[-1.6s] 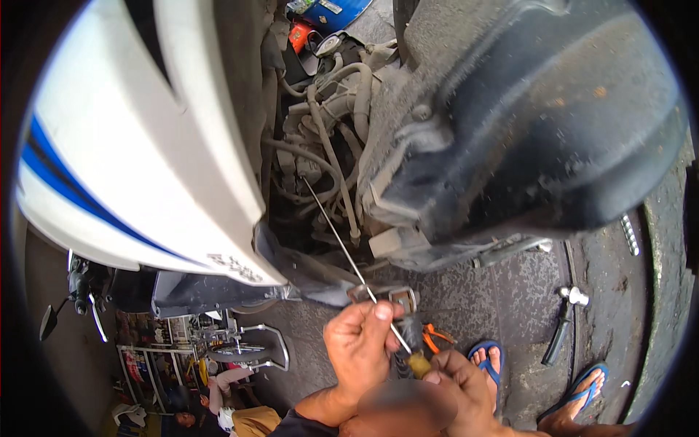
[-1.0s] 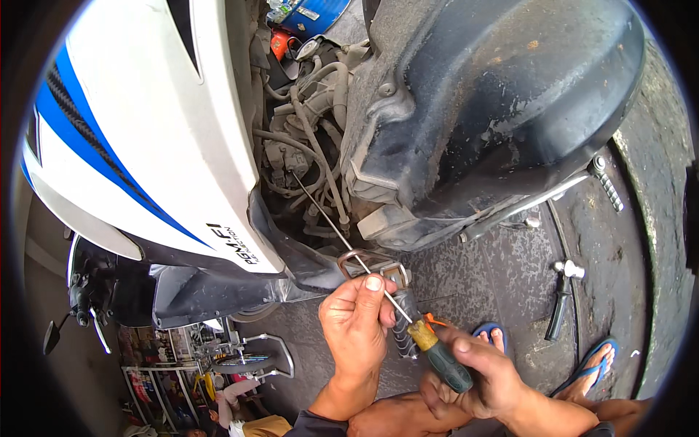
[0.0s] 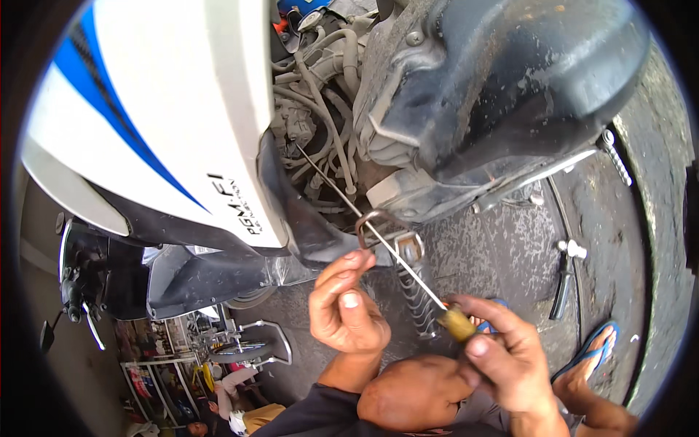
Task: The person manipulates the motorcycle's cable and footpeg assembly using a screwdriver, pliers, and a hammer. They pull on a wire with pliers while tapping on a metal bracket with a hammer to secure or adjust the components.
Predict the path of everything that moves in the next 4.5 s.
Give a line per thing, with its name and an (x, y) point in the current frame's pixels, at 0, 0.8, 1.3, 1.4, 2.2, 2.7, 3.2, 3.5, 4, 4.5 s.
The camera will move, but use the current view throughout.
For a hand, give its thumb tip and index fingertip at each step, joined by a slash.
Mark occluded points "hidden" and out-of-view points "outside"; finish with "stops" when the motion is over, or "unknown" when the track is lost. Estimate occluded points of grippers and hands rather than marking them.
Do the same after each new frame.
long screwdriver with yellow-green handle: (402, 263) (483, 369) (441, 364) (417, 352) (370, 282) (361, 262) (360, 277) (338, 239) (342, 246) hidden
folding footpeg with ribbed rubber: (418, 300) (428, 295) (425, 251) (425, 251) (425, 251) (425, 251) (425, 251) (417, 266) (423, 282) (395, 254)
left hand: (345, 295)/(344, 272) (471, 315)/(358, 226) (357, 295)/(368, 279) (370, 281)/(390, 286) (366, 258)/(387, 272) (363, 261)/(387, 273) (415, 288)/(335, 215) (415, 259)/(394, 227) (399, 280)/(392, 236) (364, 224)/(373, 221)
right hand: (475, 347)/(467, 308) outside/(532, 407) (503, 422)/(495, 392) (486, 417)/(481, 384) (432, 360)/(407, 334) (431, 351)/(399, 329) (407, 347)/(391, 336) (400, 333)/(377, 352) (398, 336)/(398, 325) (388, 313)/(374, 309)

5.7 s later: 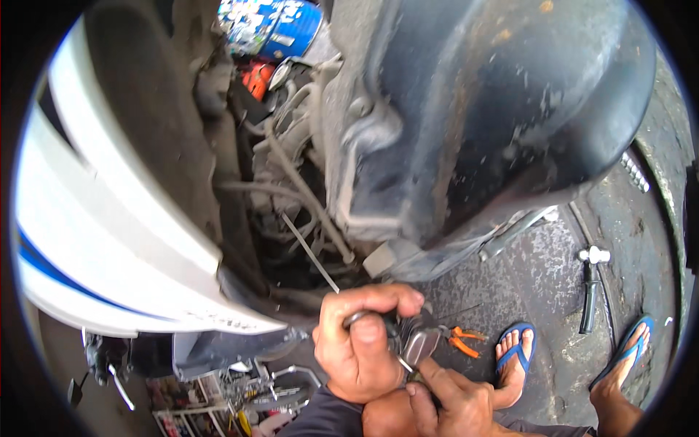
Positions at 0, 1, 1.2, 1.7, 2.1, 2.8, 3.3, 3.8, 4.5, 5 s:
long screwdriver with yellow-green handle: (336, 293) (337, 295) (334, 286) (337, 291) (418, 363) (389, 336) (385, 335) (405, 367) (546, 334) (494, 349)
folding footpeg with ribbed rubber: (416, 340) (419, 342) (416, 332) (419, 334) (416, 325) (418, 322) (418, 322) (413, 320) (419, 350) (420, 379)
left hand: (362, 329)/(382, 295) (364, 343)/(383, 301) (361, 320)/(383, 290) (366, 323)/(381, 294) (386, 316)/(354, 265) (363, 335)/(331, 297) (360, 329)/(332, 297) (374, 317)/(326, 294) (462, 392)/(468, 379) outside
right hand: (421, 385)/(426, 358) (411, 389)/(412, 365) (420, 385)/(425, 354) (420, 392)/(425, 357) (455, 406)/(450, 372) (435, 379)/(426, 349) (435, 377)/(428, 350) (425, 381)/(420, 351) (573, 332)/(577, 323) (482, 304)/(477, 295)

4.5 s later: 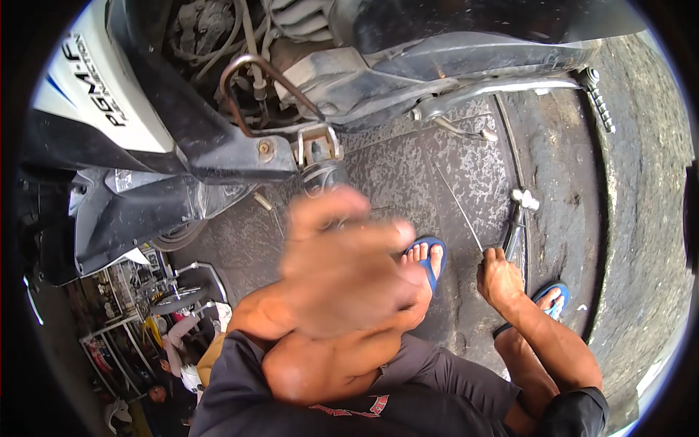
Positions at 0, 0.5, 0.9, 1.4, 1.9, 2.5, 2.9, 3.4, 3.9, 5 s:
long screwdriver with yellow-green handle: (474, 235) (449, 211) stops
thin steel chisel rod: hidden (379, 208) (382, 224) (357, 258) (258, 209) (439, 370) (571, 300) (319, 107) (257, 53) (243, 53)
folding footpeg with ribbed rubber: (324, 184) (334, 241) stops
left hand: (379, 263)/(389, 242) outside (177, 370)/(217, 372) (351, 320)/(367, 255) (165, 196)/(215, 189) outside/(438, 368) (609, 318)/(566, 284) (362, 102)/(310, 72) (301, 84)/(232, 47) (299, 78)/(231, 49)
right hand: (486, 267)/(492, 259) (393, 212)/(389, 201) (404, 252)/(406, 238) (385, 322)/(381, 307) (389, 278)/(362, 258) (477, 327)/(500, 274) unknown

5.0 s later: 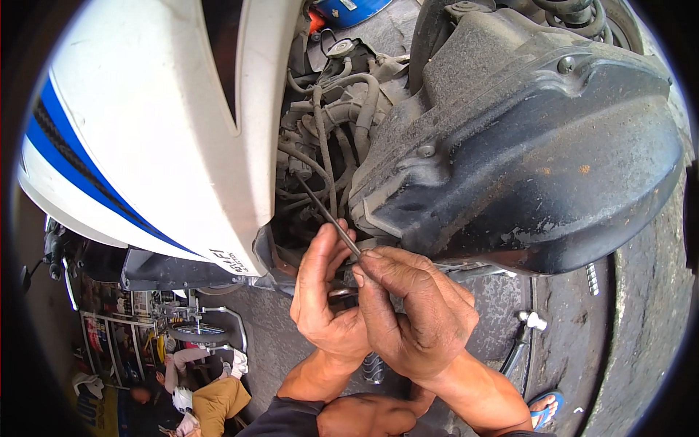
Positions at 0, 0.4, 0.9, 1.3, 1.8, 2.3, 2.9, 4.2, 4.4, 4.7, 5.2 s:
ball-peen hammer with black grip: (522, 341) (522, 341) (522, 341) (522, 341) (522, 341) (522, 341) (522, 341) (448, 328) (413, 331) (406, 327) (415, 326)
thin steel chisel rod: (330, 217) (335, 219) (325, 211) (318, 210) (317, 210) (319, 209) (314, 209) (343, 247) (342, 251) (340, 246) (347, 247)
left hand: (370, 260)/(323, 222) (355, 257)/(325, 230) (348, 242)/(338, 219) (336, 242)/(331, 216) (338, 239)/(331, 215) (337, 240)/(330, 216) (338, 239)/(326, 215) (337, 234)/(325, 210) (338, 233)/(324, 209) (342, 231)/(326, 207) (340, 234)/(330, 210)
right hand: (366, 269)/(376, 261) (363, 277)/(374, 269) (365, 286)/(365, 266) (363, 279)/(362, 259) (365, 278)/(359, 258) (361, 281)/(358, 258) (362, 284)/(360, 260) (413, 345)/(436, 326) (391, 345)/(413, 321) (391, 332)/(410, 320) (403, 341)/(420, 332)

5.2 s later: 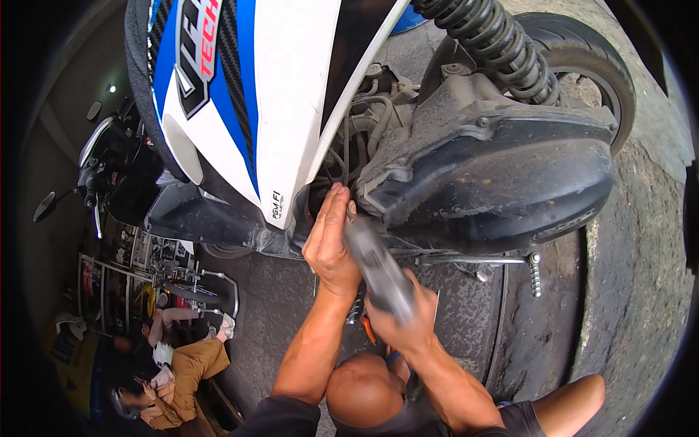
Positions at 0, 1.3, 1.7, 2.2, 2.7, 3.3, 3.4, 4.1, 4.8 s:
ball-peen hammer with black grip: (386, 282) (408, 289) (404, 284) (401, 277) (419, 309) (420, 306) (423, 304) (400, 272) (427, 295)
right hand: (376, 294)/(389, 289) (384, 305)/(399, 301) (384, 298)/(399, 294) (378, 298)/(394, 294) (387, 312)/(397, 303) (390, 311)/(396, 309) (391, 310)/(396, 307) (385, 289)/(392, 285) (395, 297)/(402, 300)

